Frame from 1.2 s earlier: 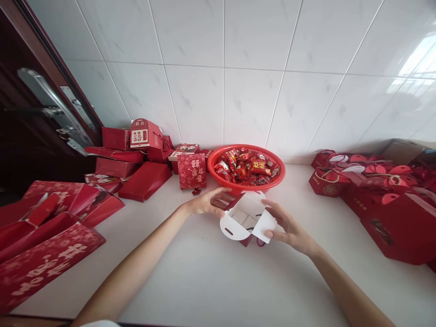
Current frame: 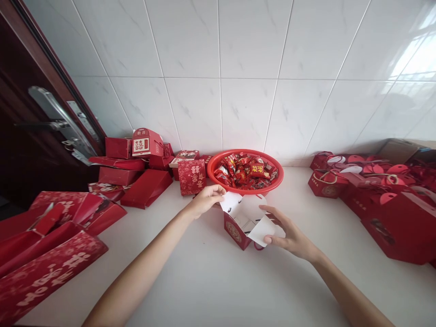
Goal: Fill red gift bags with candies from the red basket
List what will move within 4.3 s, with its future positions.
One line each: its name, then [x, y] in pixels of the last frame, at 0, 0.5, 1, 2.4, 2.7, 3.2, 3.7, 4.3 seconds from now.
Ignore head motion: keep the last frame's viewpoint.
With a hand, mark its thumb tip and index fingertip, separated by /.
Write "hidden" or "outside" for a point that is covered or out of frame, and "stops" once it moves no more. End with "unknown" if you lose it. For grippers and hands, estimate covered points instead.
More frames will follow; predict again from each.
left hand: [228, 200]/[224, 196] [231, 174]/[229, 180] [237, 169]/[241, 158] [246, 172]/[249, 164] [241, 172]/[246, 167] [240, 157]/[245, 157] [242, 167]/[243, 158] [242, 155]/[248, 153]
right hand: [263, 237]/[258, 209] [267, 180]/[265, 180] [250, 180]/[245, 173] [263, 164]/[262, 161] [262, 164]/[261, 161] [261, 163]/[261, 161] [261, 163]/[261, 161] [259, 158]/[257, 164]

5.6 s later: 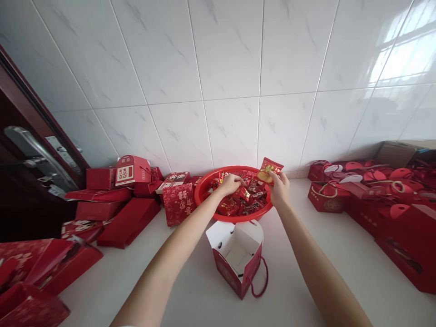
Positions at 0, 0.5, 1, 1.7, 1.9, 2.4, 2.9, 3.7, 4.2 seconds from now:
small red gift box with cord handle: [237, 261] [237, 261] [237, 261] [237, 261] [237, 261] [237, 261] [240, 265] [241, 266] [242, 271]
handful of candies with red and gold snack packet: [270, 171] [266, 172] [267, 173] [264, 174] [265, 174] [258, 176] [243, 216] [242, 227] [239, 256]
left hand: [237, 185]/[246, 187] [248, 195]/[248, 192] [256, 195]/[256, 199] [250, 179]/[257, 177] [247, 193]/[247, 190] [234, 184]/[231, 183] [227, 248]/[225, 237] [220, 269]/[228, 234] [218, 271]/[231, 235]
right hand: [269, 169]/[272, 174] [267, 170]/[269, 172] [266, 171]/[269, 174] [259, 172]/[264, 172] [259, 173]/[265, 172] [255, 179]/[254, 175] [242, 232]/[236, 218] [236, 222]/[241, 218] [239, 250]/[231, 246]

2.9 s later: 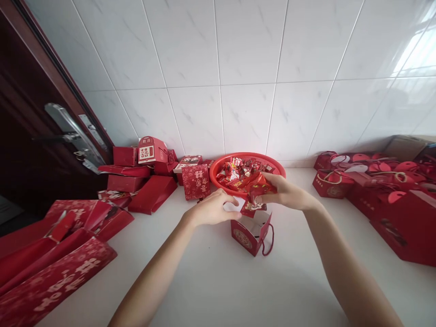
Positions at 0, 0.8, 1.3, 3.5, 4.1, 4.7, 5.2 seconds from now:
small red gift box with cord handle: [250, 230] [251, 231] [252, 235] [253, 235] [254, 238] [255, 236] [257, 235]
handful of candies with red and gold snack packet: [258, 188] [256, 198] [251, 222] [250, 227] hidden hidden hidden
left hand: [241, 215]/[238, 208] [235, 230]/[240, 206] [234, 231]/[242, 208] [239, 233]/[244, 206] [251, 247]/[260, 213] [251, 227]/[249, 216] [257, 227]/[255, 221]
right hand: [257, 200]/[252, 190] [251, 194]/[255, 191] [251, 217]/[245, 213] unknown

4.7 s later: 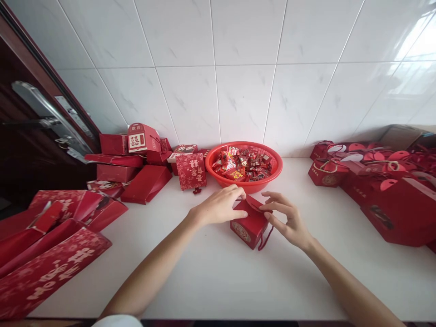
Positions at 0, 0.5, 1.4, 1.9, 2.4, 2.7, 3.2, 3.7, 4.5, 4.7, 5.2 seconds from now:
small red gift box with cord handle: [250, 223] [251, 223] [254, 215] [251, 215] [248, 217] [259, 217] [268, 213] [331, 195] [328, 178] [328, 175] [315, 162]
left hand: [246, 215]/[244, 204] [252, 215]/[250, 209] [254, 207]/[255, 205] [244, 179]/[251, 172] [245, 195]/[262, 170] [251, 193]/[255, 169] [258, 207]/[261, 202] [260, 214]/[263, 213] [262, 218]/[266, 220] [262, 219]/[266, 221] [262, 222]/[267, 225]
right hand: [265, 211]/[258, 211] [268, 202]/[265, 202] [280, 201]/[284, 207] [261, 180]/[266, 185] [243, 194]/[250, 190] [253, 182]/[264, 189] [259, 185]/[266, 193] [341, 157]/[345, 168] unknown

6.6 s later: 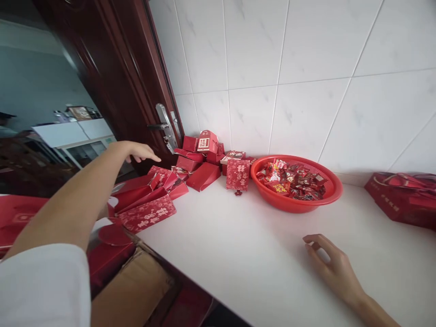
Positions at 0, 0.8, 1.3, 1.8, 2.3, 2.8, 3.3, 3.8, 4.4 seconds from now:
red floral gift bag with white flap: [146, 214] [146, 214] [146, 214] [185, 235] [306, 219] [316, 240] [305, 231] [288, 235] [280, 219]
red floral gift bag: [162, 178] [180, 180] [193, 182] stops
right hand: [307, 244]/[303, 244] [306, 243]/[303, 246] [307, 245]/[304, 248] [308, 243]/[302, 246] [315, 247]/[303, 251] [350, 242]/[336, 245] [333, 232]/[325, 224] [301, 231]/[301, 223] [303, 215]/[301, 203]

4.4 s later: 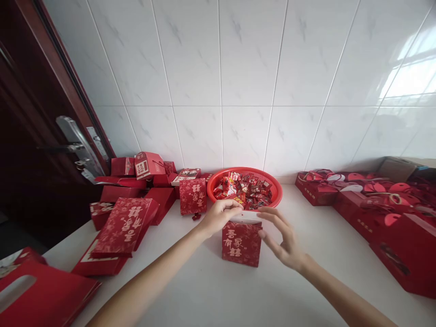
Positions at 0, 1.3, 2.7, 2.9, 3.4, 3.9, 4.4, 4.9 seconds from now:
handful of candies with red snack packet: hidden [247, 191] [259, 179] [262, 177] [266, 177] [258, 179] [260, 179] [266, 176]
left hand: [244, 208]/[243, 212] [242, 202]/[248, 186] [256, 209]/[260, 200] [259, 208]/[255, 205] [253, 192]/[251, 177] [252, 177]/[256, 171] [251, 178]/[253, 170] [247, 205]/[250, 203]
right hand: [261, 228]/[257, 217] [254, 195]/[257, 193] [262, 179]/[267, 179] [265, 179]/[269, 179] [265, 177]/[270, 178] [258, 177]/[256, 176] [256, 179]/[257, 175] [262, 179]/[266, 178]

